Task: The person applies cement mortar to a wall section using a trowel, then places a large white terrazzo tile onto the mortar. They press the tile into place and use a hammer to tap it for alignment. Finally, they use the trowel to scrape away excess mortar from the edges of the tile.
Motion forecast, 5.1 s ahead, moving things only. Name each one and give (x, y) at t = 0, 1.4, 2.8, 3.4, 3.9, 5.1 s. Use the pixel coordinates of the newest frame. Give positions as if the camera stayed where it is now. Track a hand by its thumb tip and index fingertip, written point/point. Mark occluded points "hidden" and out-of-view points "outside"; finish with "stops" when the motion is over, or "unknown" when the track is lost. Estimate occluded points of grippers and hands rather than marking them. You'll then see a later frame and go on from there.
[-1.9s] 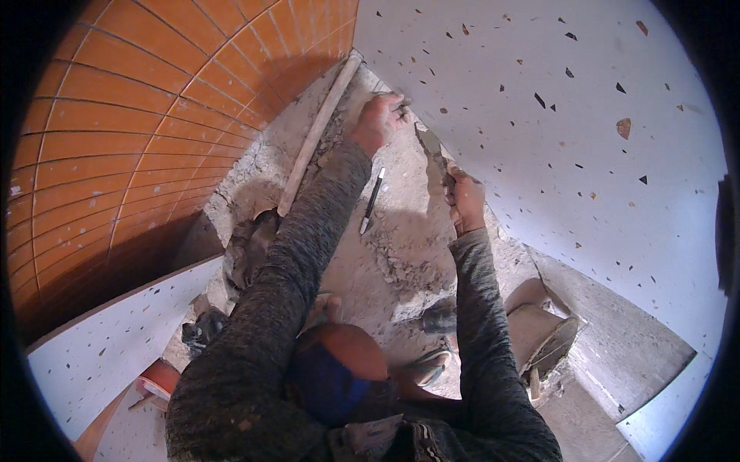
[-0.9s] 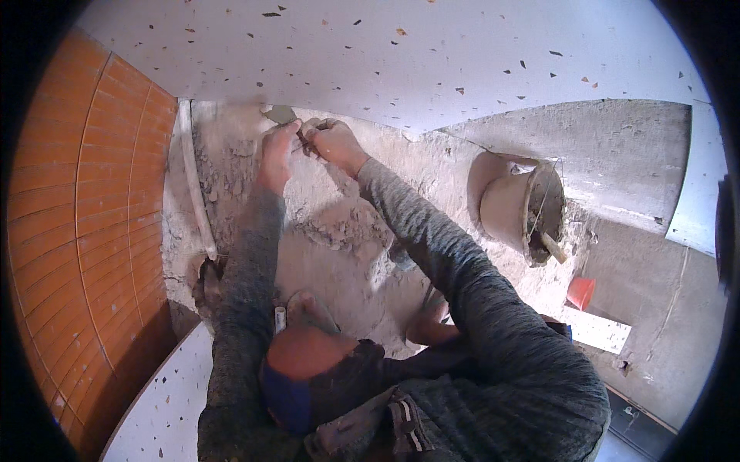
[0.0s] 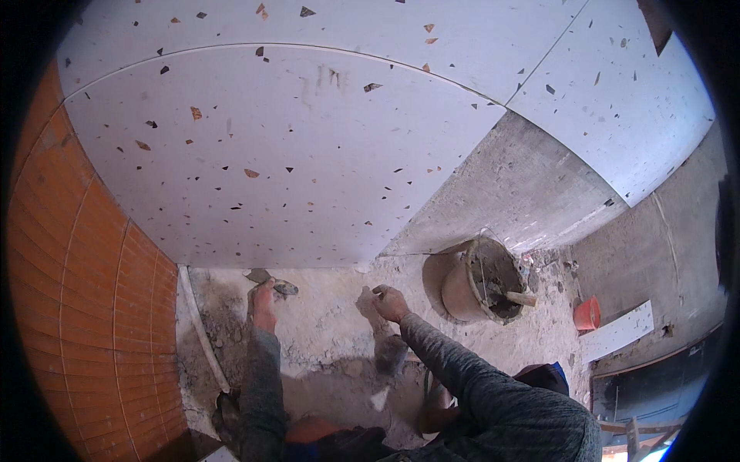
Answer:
left hand: (270, 281)/(274, 281) (279, 274)/(286, 278) (256, 352)/(245, 345) (277, 372)/(265, 365) (239, 376)/(231, 372) (206, 347)/(196, 344)
right hand: (373, 297)/(376, 292) (330, 294)/(332, 289) (282, 275)/(287, 282) stops

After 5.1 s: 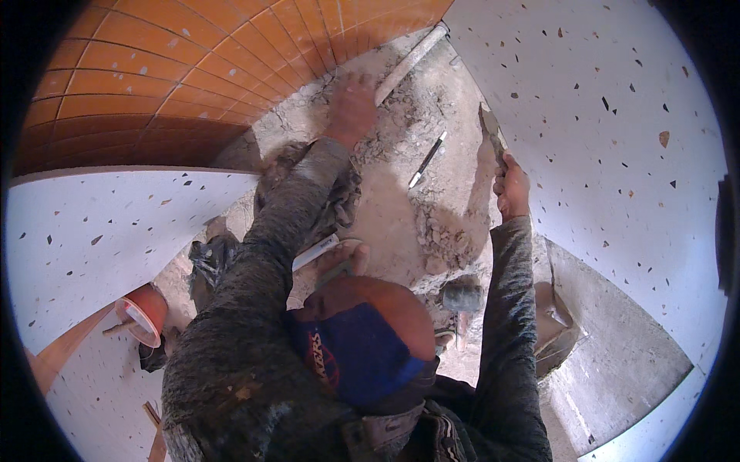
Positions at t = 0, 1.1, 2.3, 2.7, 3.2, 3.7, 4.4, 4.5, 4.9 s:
left hand: (373, 98)/(368, 85) (370, 144)/(365, 128) (277, 137)/(272, 133) (274, 136)/(271, 132) (274, 134)/(272, 132) (276, 134)/(272, 134) (271, 136)/(264, 130) stops

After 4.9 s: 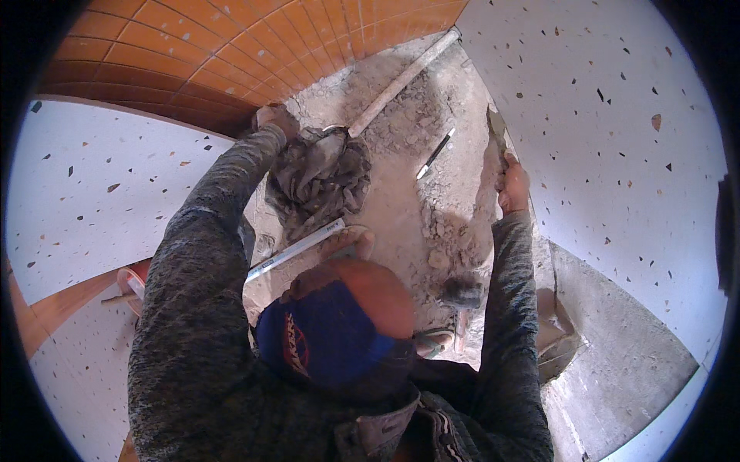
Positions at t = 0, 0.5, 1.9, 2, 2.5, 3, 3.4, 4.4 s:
mortar-covered putty knife (small trowel): (498, 135) (497, 135) (501, 136) (493, 132) (504, 141) (496, 135) (495, 146) (477, 110)
left hand: (290, 125)/(281, 123) (281, 134)/(279, 125) (420, 81)/(417, 85) (434, 79)/(431, 81) (457, 74)/(449, 76) (455, 66)/(449, 69) stops
right hand: (507, 152)/(503, 157) (505, 151)/(501, 157) (506, 149)/(501, 157) (505, 149)/(500, 157) (510, 155)/(501, 160) (502, 156)/(493, 161) (490, 163)/(486, 167) (480, 130)/(473, 135)

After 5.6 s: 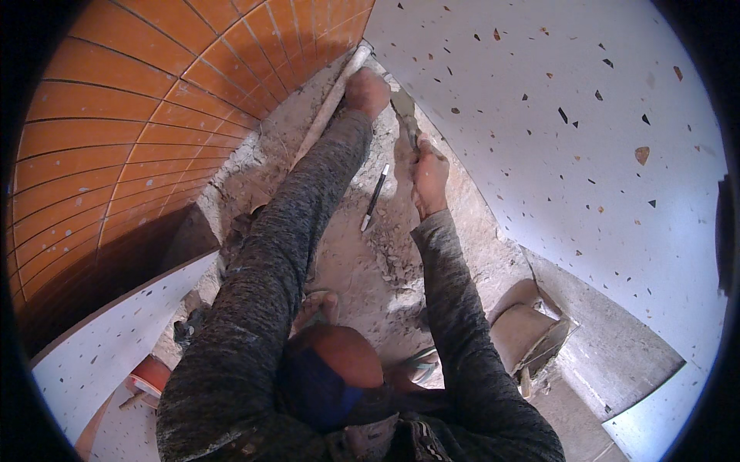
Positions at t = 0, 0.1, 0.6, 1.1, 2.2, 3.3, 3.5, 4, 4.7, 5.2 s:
mortar-covered putty knife (small trowel): (408, 119) (408, 118) (407, 118) (398, 124) (405, 124) (410, 118) (409, 119) (409, 134) stops
left hand: (379, 81)/(377, 84) (376, 80)/(375, 83) (378, 77)/(375, 81) (379, 84)/(375, 86) (378, 94)/(371, 94) (376, 85)/(369, 84) (383, 86)/(367, 81) (385, 121)/(376, 106) (393, 230)/(392, 220) (381, 249)/(378, 237)
right hand: (424, 136)/(412, 150) (423, 137)/(412, 152) (420, 139)/(410, 151) (407, 150)/(398, 159) (415, 144)/(404, 158) (433, 136)/(417, 144) (435, 136)/(419, 148) (414, 142)/(403, 151) (399, 258)/(400, 247) (412, 280)/(420, 272)

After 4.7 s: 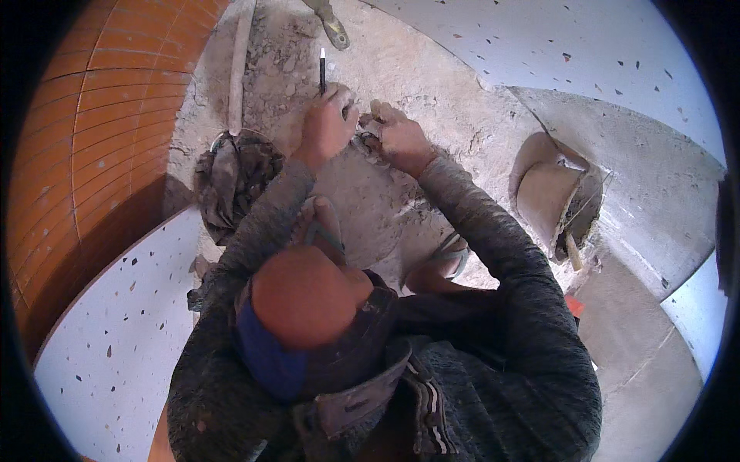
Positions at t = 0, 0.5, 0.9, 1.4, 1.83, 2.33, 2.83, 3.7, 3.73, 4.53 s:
narrow white tile strip: hidden hidden hidden hidden (438, 323) (438, 323) (442, 278) (440, 143) (442, 139) (271, 20)
wider white tile offcut with a dark spot: hidden hidden hidden hidden (454, 323) (454, 323) (454, 323) hidden hidden (417, 142)
left hand: (356, 108)/(352, 99) (357, 136)/(351, 127) (355, 127)/(343, 121) (391, 97)/(382, 95) (519, 151)/(511, 146) (527, 225)/(525, 219) (493, 277)/(507, 271) (473, 173)/(479, 166) (475, 166)/(479, 157) (278, 30)/(264, 23)
right hand: (375, 135)/(373, 124) (399, 154)/(406, 144) (492, 230)/(489, 216) (497, 272)/(496, 266) (469, 275)/(465, 270) (454, 307)/(456, 305) (466, 305)/(470, 300) (445, 301)/(449, 298) (450, 296)/(454, 292) (424, 143)/(409, 126)

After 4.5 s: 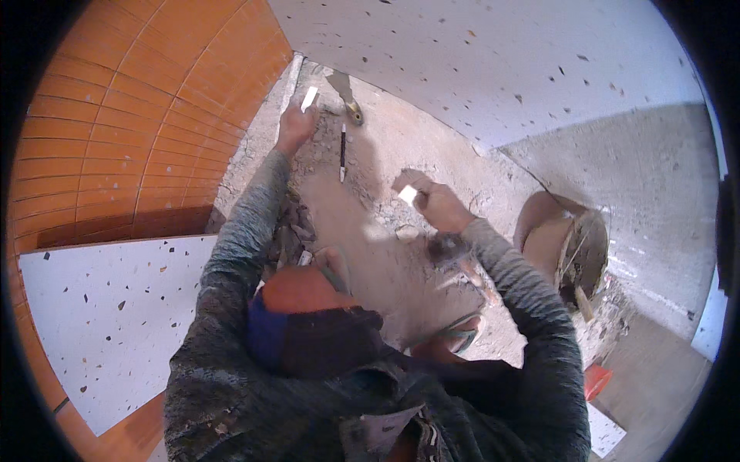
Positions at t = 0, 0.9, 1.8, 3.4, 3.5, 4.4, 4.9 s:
mortar-covered putty knife (small trowel): (346, 96) (342, 93) (338, 84) stops
narrow white tile strip: (309, 99) (318, 88) (321, 73) (325, 71) (327, 72) (314, 186) (314, 186)
wider white tile offcut with a dark spot: (409, 195) (375, 185) (375, 185) (375, 185) (375, 185) (388, 199) (315, 80)
left hand: (312, 108)/(303, 101) (320, 93)/(306, 92) (327, 81)/(316, 79) (323, 75)/(318, 76) (324, 74)/(318, 76) (375, 199)/(377, 188) (311, 94)/(307, 94)
right hand: (418, 199)/(406, 185) (343, 104)/(344, 110) (345, 93)/(343, 99) (349, 91)/(347, 98) stops

